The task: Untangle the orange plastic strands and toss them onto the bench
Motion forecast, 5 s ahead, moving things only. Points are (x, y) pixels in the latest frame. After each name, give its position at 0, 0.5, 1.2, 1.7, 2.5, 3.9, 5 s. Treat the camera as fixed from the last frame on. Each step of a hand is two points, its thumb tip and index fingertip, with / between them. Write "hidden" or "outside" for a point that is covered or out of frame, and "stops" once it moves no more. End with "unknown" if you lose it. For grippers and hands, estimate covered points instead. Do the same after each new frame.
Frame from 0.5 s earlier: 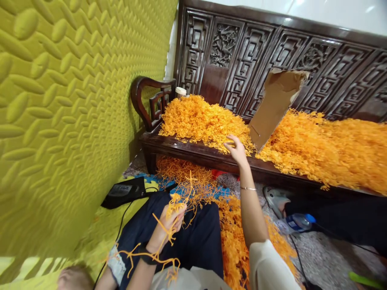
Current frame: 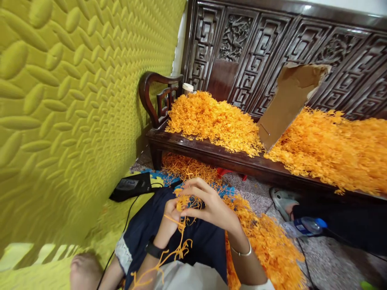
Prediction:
branching orange plastic strand: (182, 213) (185, 212) (187, 212) (196, 223) (188, 213) (198, 217) (193, 214)
left hand: (186, 203)/(183, 210) (186, 204)/(187, 209) (188, 205)/(190, 212) (199, 218)/(200, 226) (183, 206)/(187, 210) (196, 218)/(198, 228) (186, 211)/(193, 215)
right hand: (184, 213)/(179, 196) (195, 197)/(192, 191) (196, 193)/(195, 196) (245, 183)/(244, 186) (201, 177)/(195, 176) (296, 148)/(304, 149) (191, 191)/(191, 196)

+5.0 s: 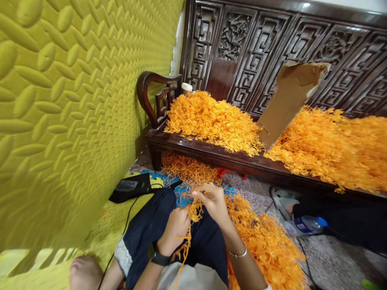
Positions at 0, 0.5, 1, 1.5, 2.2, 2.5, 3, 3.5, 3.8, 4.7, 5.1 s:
branching orange plastic strand: (193, 215) (188, 215) (183, 215) (194, 212) (185, 216) (182, 216) (184, 213) (192, 214) (200, 224) (188, 223) (184, 210)
small orange plastic sprig: hidden hidden hidden (204, 198) (357, 223) hidden hidden hidden hidden hidden hidden
small orange plastic sprig: hidden hidden hidden hidden hidden hidden hidden (208, 193) (227, 194) (341, 167) hidden
left hand: (186, 212)/(193, 216) (187, 211)/(189, 219) (184, 196)/(187, 203) (196, 206)/(199, 214) (189, 213)/(188, 221) (194, 197)/(186, 213) (195, 196)/(188, 210) (201, 204)/(194, 217) (213, 214)/(203, 227) (198, 216)/(189, 229) (193, 197)/(188, 213)
right hand: (191, 192)/(191, 198) (278, 138)/(283, 133) (187, 207)/(183, 197) (204, 197)/(199, 197) (348, 214)/(330, 206) (231, 143)/(240, 134) (197, 199)/(194, 187) (210, 192)/(209, 193) (226, 193)/(226, 201) (325, 162)/(326, 166) (216, 155)/(218, 152)

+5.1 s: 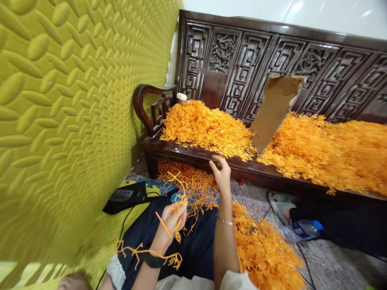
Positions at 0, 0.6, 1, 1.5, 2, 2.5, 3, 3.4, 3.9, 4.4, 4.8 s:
branching orange plastic strand: (178, 217) (185, 230) (184, 224) (189, 208) (189, 220) (189, 222) (189, 228) (191, 228) (189, 230) (177, 224) (176, 214)
small orange plastic sprig: hidden hidden hidden hidden hidden (195, 207) (194, 213) (195, 210) (204, 204) (246, 154) hidden
left hand: (187, 204)/(182, 221) (195, 214)/(189, 218) (186, 202)/(190, 201) (181, 202)/(188, 191) (189, 207)/(188, 198) (186, 207)/(188, 207) (184, 211)/(182, 218) (185, 206)/(180, 214) (181, 204)/(174, 210) (171, 200)/(176, 196) (163, 191)/(171, 184)
right hand: (210, 161)/(211, 158) (194, 227)/(190, 224) (197, 221)/(191, 221) (186, 212)/(187, 205) (190, 213)/(188, 211) (197, 206)/(196, 208) (195, 213)/(195, 213) (195, 211)/(196, 211) (197, 208)/(200, 210) (241, 150)/(243, 145) (186, 189)/(185, 193)

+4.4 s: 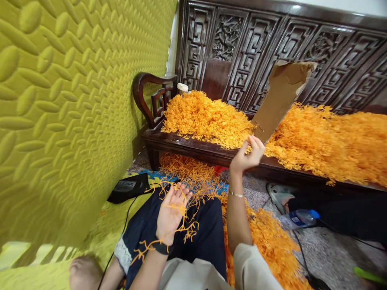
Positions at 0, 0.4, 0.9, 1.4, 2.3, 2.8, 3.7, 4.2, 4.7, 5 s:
branching orange plastic strand: (180, 211) (178, 202) (182, 196) (177, 202) (180, 206) (188, 207) (183, 201) (196, 192) (200, 196) (202, 183)
left hand: (173, 189)/(178, 185) (166, 180)/(174, 174) (177, 187)/(182, 179) (176, 184)/(180, 181) (167, 186)/(170, 196) (171, 190)/(167, 205) (159, 185)/(180, 177) (186, 191)/(185, 177) (196, 200)/(196, 193) (192, 196)/(192, 199)
right hand: (244, 140)/(246, 135) (189, 179)/(187, 182) (182, 185)/(183, 191) (184, 213)/(181, 213) (185, 201)/(183, 210) (193, 201)/(195, 209) (219, 145)/(224, 139) (193, 180)/(192, 181) (213, 159)/(212, 158) (227, 150)/(225, 147)

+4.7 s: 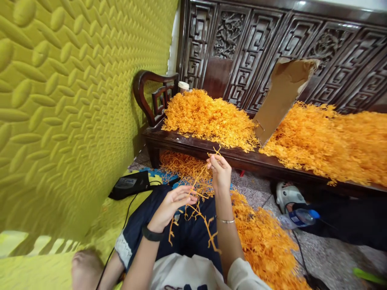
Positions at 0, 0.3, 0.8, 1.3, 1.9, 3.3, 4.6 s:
branching orange plastic strand: (197, 193) (200, 181) (240, 159) (206, 157) hidden hidden hidden
leafy orange plastic strand: hidden hidden hidden hidden (236, 203) (227, 209) (242, 220)
left hand: (193, 198)/(193, 190) (189, 193)/(189, 197) (178, 190)/(180, 191) (173, 191)/(174, 191) (178, 194)/(178, 194) (223, 201)/(221, 197) (234, 216)/(234, 205)
right hand: (210, 157)/(210, 156) (225, 148)/(224, 145) (281, 166)/(279, 156) (227, 169)/(224, 160) (246, 189)/(246, 187) (237, 202)/(232, 195) (243, 197)/(240, 199)

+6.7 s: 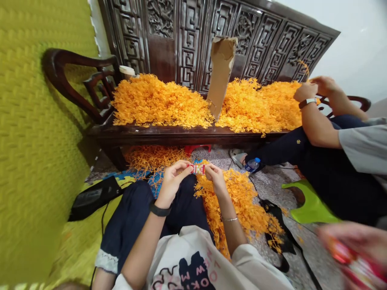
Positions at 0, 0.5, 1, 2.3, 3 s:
small red and white snack packet: (199, 169) (191, 168) (178, 167) (160, 178) (162, 184)
left hand: (194, 168)/(193, 171) (186, 168)/(185, 169) (172, 170)/(172, 169) (157, 179)/(161, 181) (161, 181)/(161, 189)
right hand: (205, 165)/(205, 172) (198, 169)/(197, 174) (185, 167)/(185, 174) (162, 178)/(162, 181) (163, 181)/(164, 185)

